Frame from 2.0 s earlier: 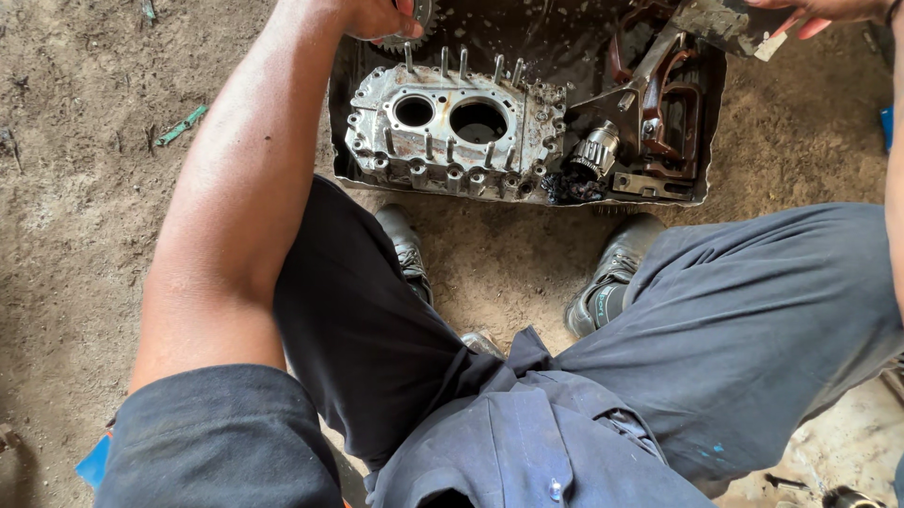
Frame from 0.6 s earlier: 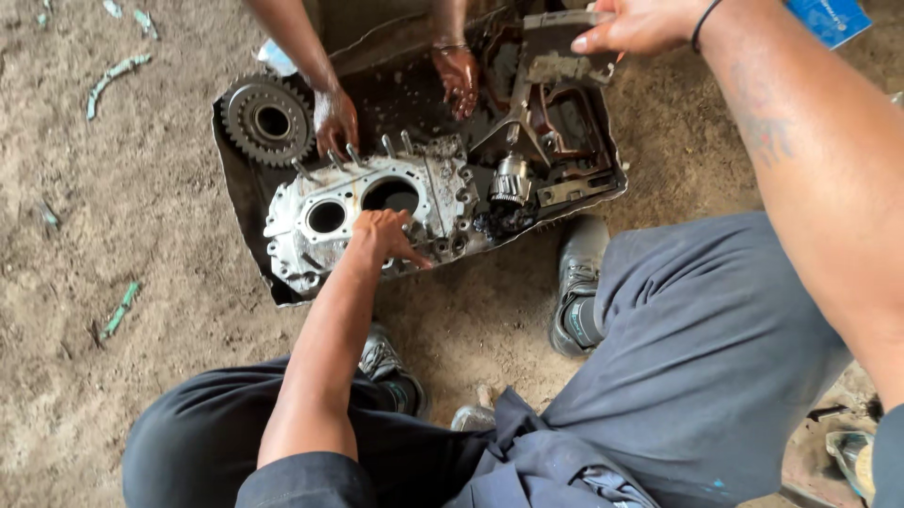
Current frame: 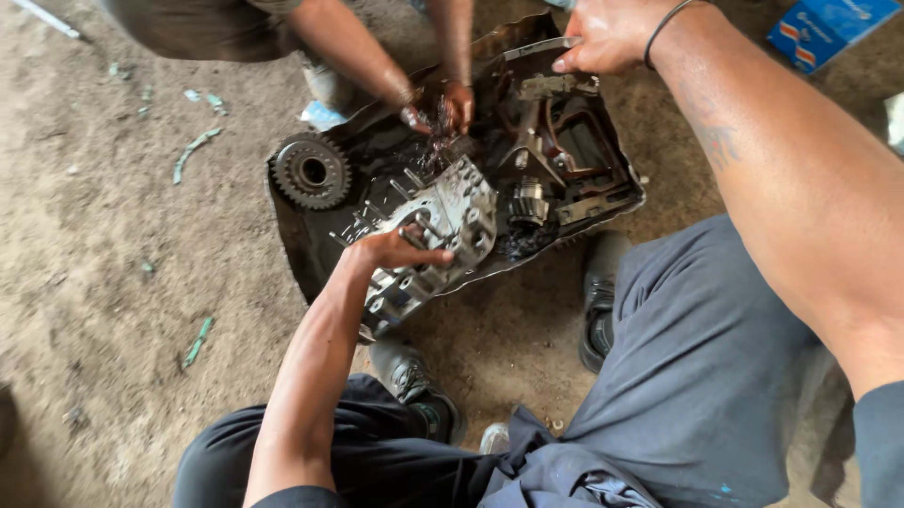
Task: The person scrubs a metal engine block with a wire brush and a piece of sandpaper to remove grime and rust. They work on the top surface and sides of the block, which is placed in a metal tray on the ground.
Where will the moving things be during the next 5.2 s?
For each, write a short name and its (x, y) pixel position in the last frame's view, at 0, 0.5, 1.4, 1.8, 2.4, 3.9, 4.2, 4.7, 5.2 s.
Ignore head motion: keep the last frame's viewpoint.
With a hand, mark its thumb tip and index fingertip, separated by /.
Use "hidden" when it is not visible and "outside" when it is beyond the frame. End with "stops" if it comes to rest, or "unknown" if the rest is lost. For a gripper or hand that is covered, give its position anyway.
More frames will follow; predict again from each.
silver engine block casing with studs: (424, 243) (413, 247) (351, 212) (356, 239) (349, 254) (344, 254) (345, 253) (343, 253) (336, 251)
flat metal scraper plate: (551, 66) (550, 58) (541, 48) (564, 48) (446, 184) (467, 233) (469, 228) (463, 218) (483, 196)
left hand: (443, 262)/(415, 238) (423, 231)/(400, 221) (271, 180)/(320, 190) (296, 231)/(329, 234) (308, 244)/(339, 224) (323, 241)/(338, 224) (323, 241)/(337, 225) (326, 241)/(337, 226) (311, 247)/(337, 228)
right hand: (557, 67)/(583, 54) (560, 56)/(577, 37) (546, 54)/(579, 43) (598, 50)/(597, 36) (466, 194)/(463, 169) (455, 217)/(464, 219) (463, 205)/(471, 198) (457, 212)/(455, 206) (479, 188)/(477, 183)

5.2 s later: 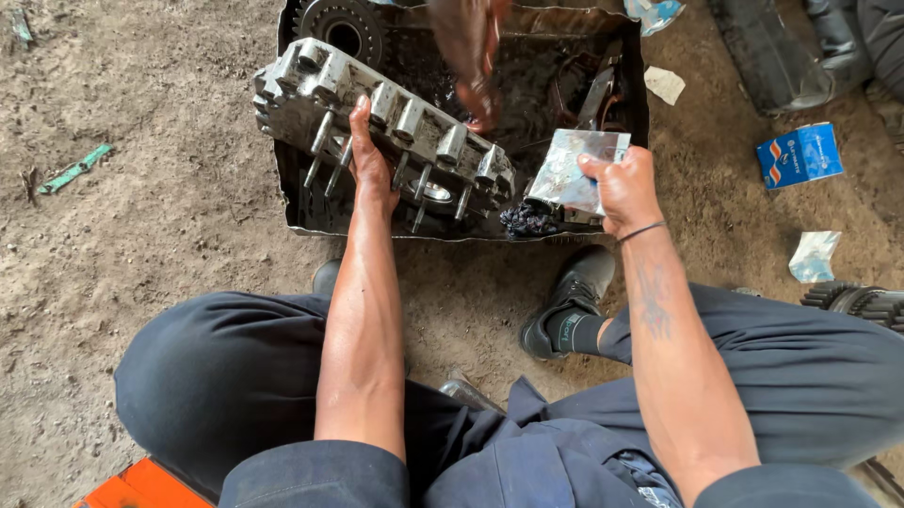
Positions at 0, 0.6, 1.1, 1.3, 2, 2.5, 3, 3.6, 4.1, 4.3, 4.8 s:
flat metal scraper plate: (578, 171) (538, 177) (517, 194) (545, 178) (528, 183) (518, 192) (544, 178) (532, 184) (533, 188) (523, 195) (546, 186)
right hand: (582, 161)/(578, 155) (542, 170)/(542, 165) (510, 183)/(511, 172) (547, 169)/(542, 159) (527, 175)/(525, 166) (515, 184)/(516, 171) (543, 173)/(541, 160) (533, 175)/(533, 169) (530, 180)/(531, 171) (517, 187)/(520, 176) (541, 178)/(543, 172)

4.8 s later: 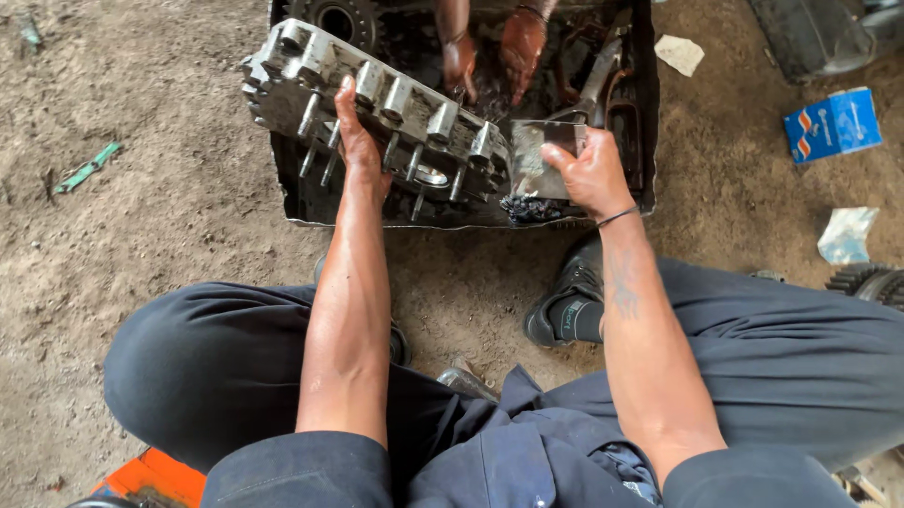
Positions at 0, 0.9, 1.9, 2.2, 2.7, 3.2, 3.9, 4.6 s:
flat metal scraper plate: (547, 159) (522, 171) (517, 167) (530, 163) (519, 159) (523, 160) (519, 162) (507, 167)
left hand: (343, 85)/(371, 81) (357, 75)/(354, 75) (353, 77)/(352, 83) (353, 75)/(351, 82) (344, 77)/(339, 83) (341, 77)/(347, 83) (341, 77)/(353, 74) (343, 71)/(344, 77)
right hand: (541, 151)/(543, 144) (520, 168)/(523, 151) (521, 158)/(526, 143) (531, 156)/(542, 140) (523, 156)/(525, 138) (528, 156)/(528, 136) (524, 157)/(525, 154) (514, 169)/(518, 150)

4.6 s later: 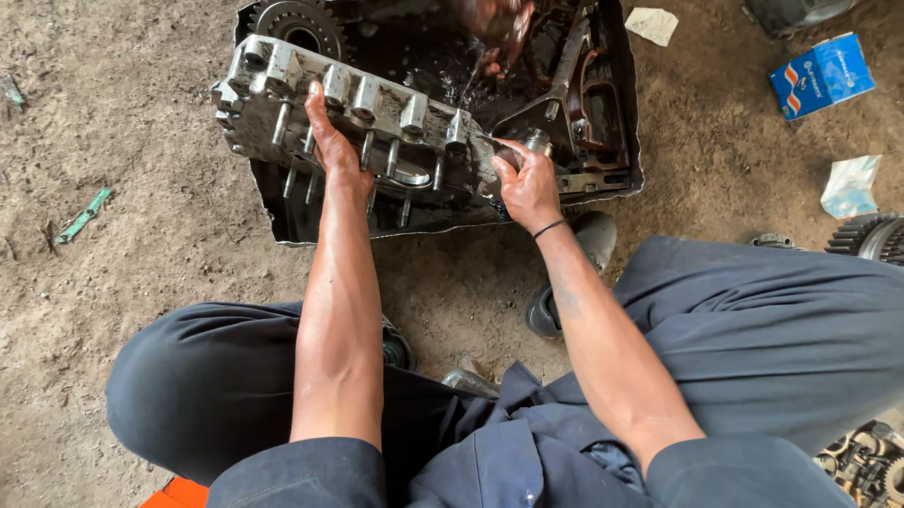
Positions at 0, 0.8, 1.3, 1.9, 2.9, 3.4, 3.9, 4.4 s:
flat metal scraper plate: (489, 161) (510, 174) (502, 157) (486, 165) (491, 158) (484, 165) (483, 152) (479, 147)
right hand: (496, 162)/(497, 143) (510, 166)/(509, 155) (510, 151)/(511, 133) (493, 167)/(490, 146) (501, 166)/(500, 146) (496, 171)/(493, 150) (492, 157)/(487, 137) (483, 163)/(472, 139)

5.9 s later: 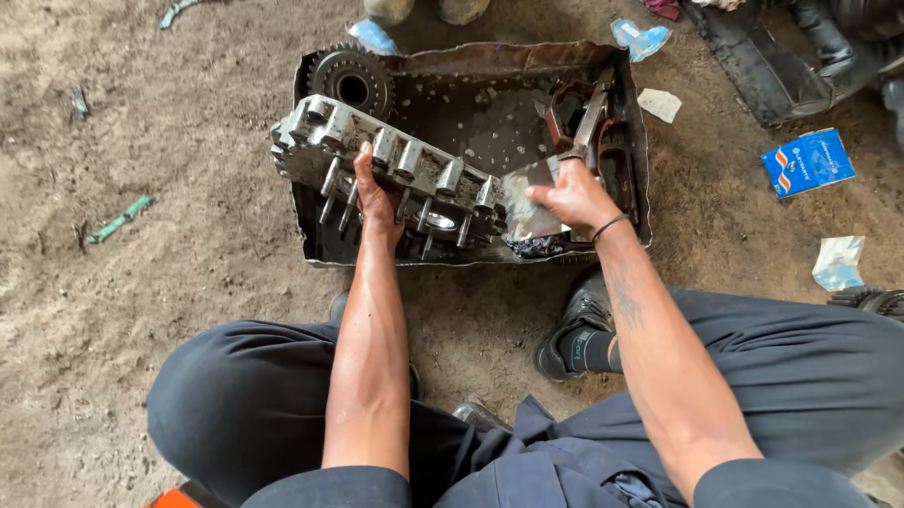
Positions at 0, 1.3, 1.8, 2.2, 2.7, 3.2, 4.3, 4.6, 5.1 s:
silver engine block casing with studs: (390, 172) (396, 174) (395, 174) (404, 178) stops
flat metal scraper plate: (534, 200) (540, 191) (524, 171) (533, 156) (533, 155) (525, 170) (531, 190) (538, 176) (536, 171)
left hand: (363, 153)/(378, 142) (366, 162)/(376, 151) (366, 165)/(370, 155) (374, 166)/(373, 154) (374, 167)/(375, 156) (371, 165)/(381, 152) (376, 163)/(394, 151) (374, 161)/(400, 151) (375, 162)/(392, 150)
right hand: (530, 194)/(559, 202) (530, 187)/(554, 175) (533, 177)/(534, 171) (543, 167)/(539, 157) (542, 168)/(546, 168) (537, 180)/(522, 177) (535, 196)/(517, 174) (550, 188)/(526, 175) (544, 182)/(535, 167)

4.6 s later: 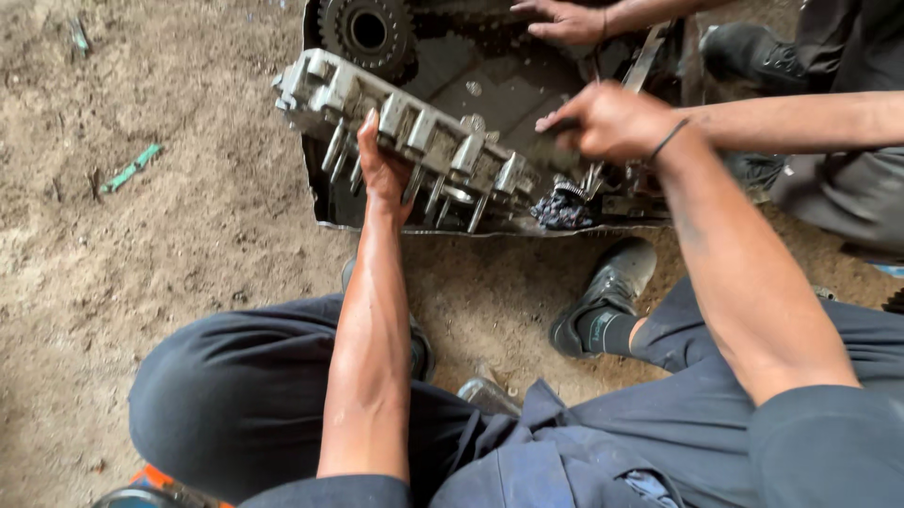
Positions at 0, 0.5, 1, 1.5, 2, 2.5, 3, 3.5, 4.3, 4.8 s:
silver engine block casing with studs: (404, 138) (410, 135) (412, 137) (409, 135) (426, 130) (441, 130) (447, 131) (444, 125) (450, 133) (447, 124)
flat metal scraper plate: (559, 131) (557, 127) (557, 139) (552, 123) (539, 125) (525, 127) (517, 115) (499, 113) (497, 98) hidden
left hand: (369, 119)/(401, 104) (371, 119)/(393, 103) (375, 118)/(398, 101) (381, 113)/(398, 95) (408, 94)/(429, 93) (411, 88)/(427, 96) (412, 80)/(419, 80) (411, 77)/(425, 88) (384, 102)/(411, 84) (407, 73)/(411, 72)
right hand: (572, 146)/(546, 130) (566, 141)/(556, 122) (579, 152)/(556, 139) (564, 138)/(550, 118) (526, 114)/(544, 117) (544, 107)/(528, 110) (549, 93)/(524, 95) (530, 115)/(524, 99) (521, 117)/(508, 88) (508, 103)/(507, 84)

